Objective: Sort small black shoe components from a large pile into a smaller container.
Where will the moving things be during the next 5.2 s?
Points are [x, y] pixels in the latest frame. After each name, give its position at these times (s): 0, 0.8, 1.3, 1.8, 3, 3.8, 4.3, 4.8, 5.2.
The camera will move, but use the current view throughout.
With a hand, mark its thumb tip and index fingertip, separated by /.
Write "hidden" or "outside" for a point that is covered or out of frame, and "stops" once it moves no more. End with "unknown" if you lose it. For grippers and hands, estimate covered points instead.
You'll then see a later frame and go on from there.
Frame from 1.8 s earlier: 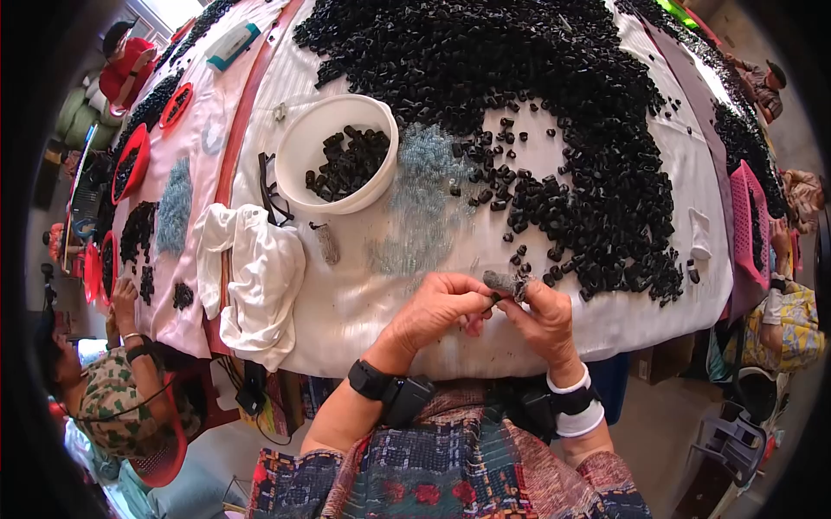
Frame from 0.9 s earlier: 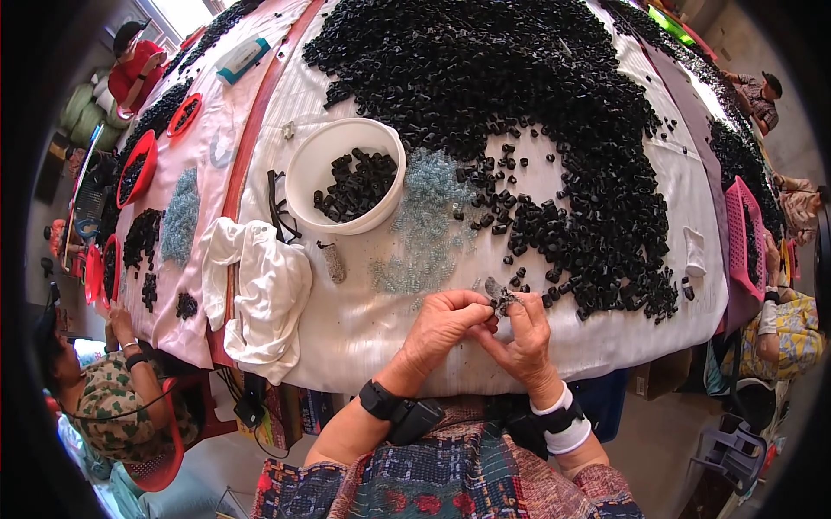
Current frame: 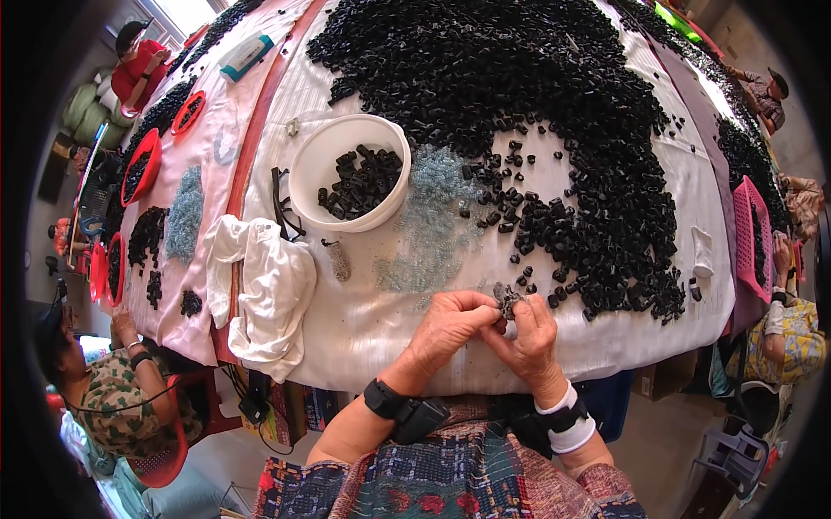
small black plastic cap: [504, 311] [498, 315] [500, 311] [496, 313] [364, 188] hidden hidden hidden hidden
small black plastic cap: hidden hidden hidden hidden hidden hidden [535, 302] [474, 300] [454, 285]
left hand: [495, 310]/[501, 310] [491, 306]/[496, 307] [494, 311]/[496, 310] [486, 303]/[491, 304] [350, 182]/[358, 182] [471, 289]/[478, 286] [479, 299]/[485, 294] [463, 298]/[468, 289] [443, 288]/[449, 280]
right hand: [491, 321]/[510, 312] [495, 321]/[511, 314] [491, 320]/[512, 308] [489, 320]/[508, 312] [532, 298]/[537, 280] [524, 293]/[533, 268] [523, 294]/[529, 280] [491, 307]/[491, 293] [491, 295]/[483, 278]

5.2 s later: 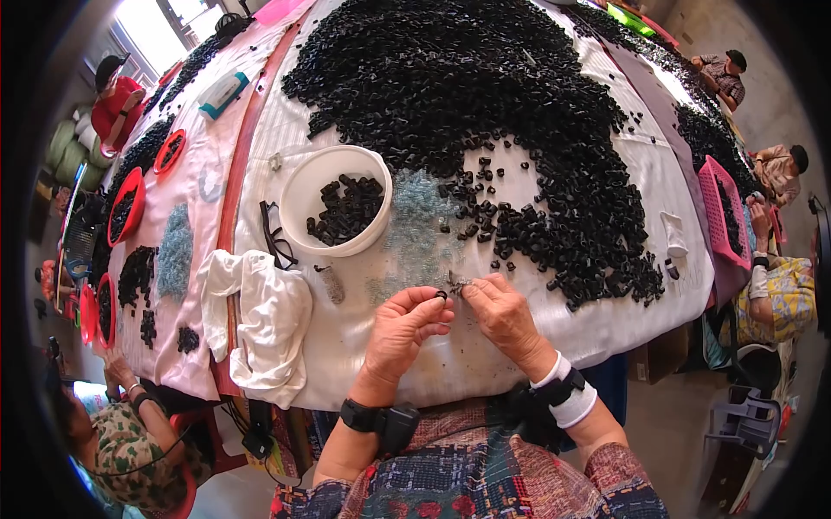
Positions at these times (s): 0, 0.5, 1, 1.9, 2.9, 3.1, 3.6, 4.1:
small black plastic cap: [441, 296] [474, 305] [485, 305] [480, 305] [481, 309] stops
left hand: [432, 300]/[436, 292] [467, 309]/[468, 301] [482, 313]/[482, 304] [478, 314]/[477, 304] [475, 317]/[475, 307] [479, 318]/[478, 308] stops
right hand: [478, 302]/[468, 287] [491, 300]/[494, 281] [495, 300]/[498, 292] [527, 297]/[527, 281] [510, 313]/[510, 302] [503, 309]/[512, 294] [501, 310]/[509, 296] [497, 310]/[507, 297]

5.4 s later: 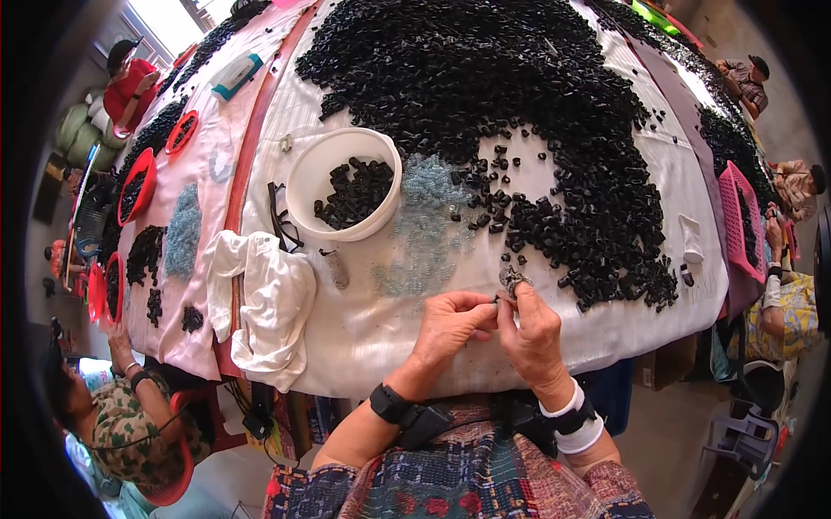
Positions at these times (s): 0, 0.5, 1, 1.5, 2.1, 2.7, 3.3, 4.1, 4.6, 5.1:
small black plastic cap: [495, 300] [490, 309] [493, 313] [493, 315] [454, 264] hidden hidden hidden hidden hidden
small black plastic cap: hidden hidden hidden hidden hidden hidden hidden [479, 289] [479, 289] [459, 307]
left hand: [493, 305]/[493, 300] [484, 301]/[491, 300] [487, 304]/[490, 306] [482, 309]/[486, 310] [448, 271]/[452, 267] [363, 220]/[373, 217] [462, 311]/[470, 307] [451, 296]/[460, 293] [450, 298]/[457, 296] [454, 307]/[458, 299]
right hand: [508, 302]/[512, 294] [482, 325]/[497, 297] [484, 318]/[500, 306] [484, 318]/[497, 307] [512, 286]/[532, 258] [529, 306]/[527, 280] [504, 313]/[497, 296] [510, 282]/[506, 267] [499, 290]/[494, 273] [467, 323]/[464, 301]

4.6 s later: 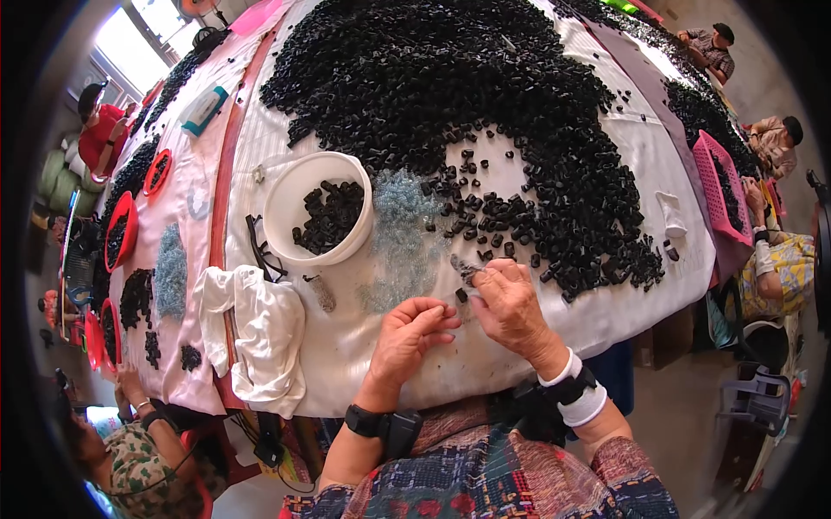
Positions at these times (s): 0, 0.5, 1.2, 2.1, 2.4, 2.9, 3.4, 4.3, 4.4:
small black plastic cap: [461, 295] [443, 316] [449, 321] [445, 312] [449, 310] [468, 308] stops
left hand: [435, 308]/[441, 305] [439, 316]/[442, 308] [442, 324]/[443, 312] [438, 318]/[440, 309] [441, 317]/[443, 307] [464, 317]/[466, 306] stops
right hand: [482, 294]/[474, 278] [454, 331]/[448, 309] [513, 289]/[514, 276] [466, 296]/[457, 280] [471, 295]/[462, 281] [477, 305]/[478, 288] [489, 314]/[484, 302] [497, 305]/[494, 293] [496, 306]/[496, 295]

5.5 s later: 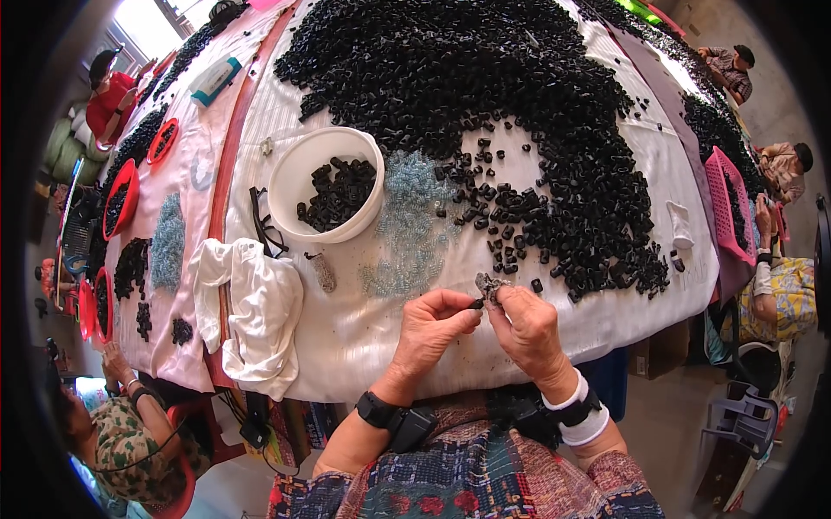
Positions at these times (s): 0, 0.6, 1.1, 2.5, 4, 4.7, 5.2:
small black plastic cap: [476, 304] [477, 310] [477, 304] [474, 307] [478, 312] [478, 320] [479, 322]
right hand: [496, 306]/[495, 294] [497, 311]/[495, 298] [492, 305]/[495, 299] [466, 321]/[476, 294] [471, 322]/[483, 301] [466, 330]/[482, 308] [469, 331]/[484, 314]

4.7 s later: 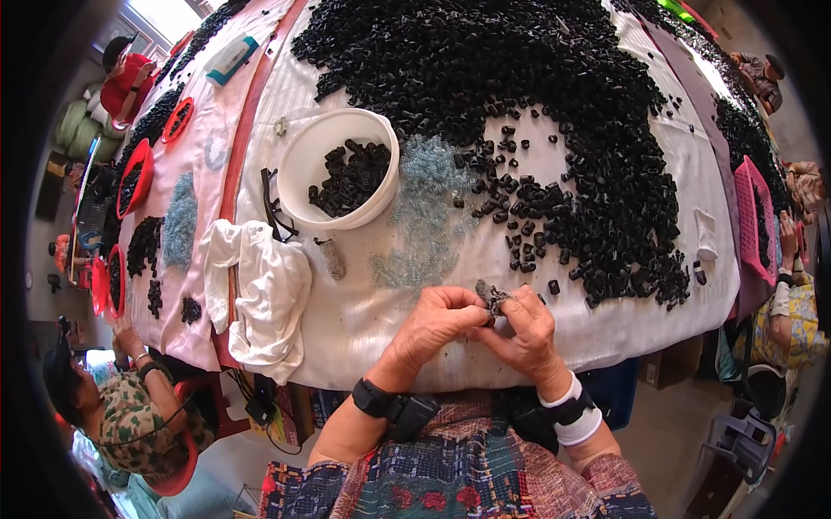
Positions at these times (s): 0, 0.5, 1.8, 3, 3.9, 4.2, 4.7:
left hand: [484, 313]/[484, 314] [486, 316]/[486, 318] [481, 307]/[488, 306] [482, 301]/[487, 304] [482, 309]/[484, 310] [482, 309]/[484, 310] [476, 299]/[483, 302]
right hand: [478, 327]/[496, 307] [481, 329]/[497, 313] [501, 312]/[502, 296] [478, 323]/[492, 295] stops

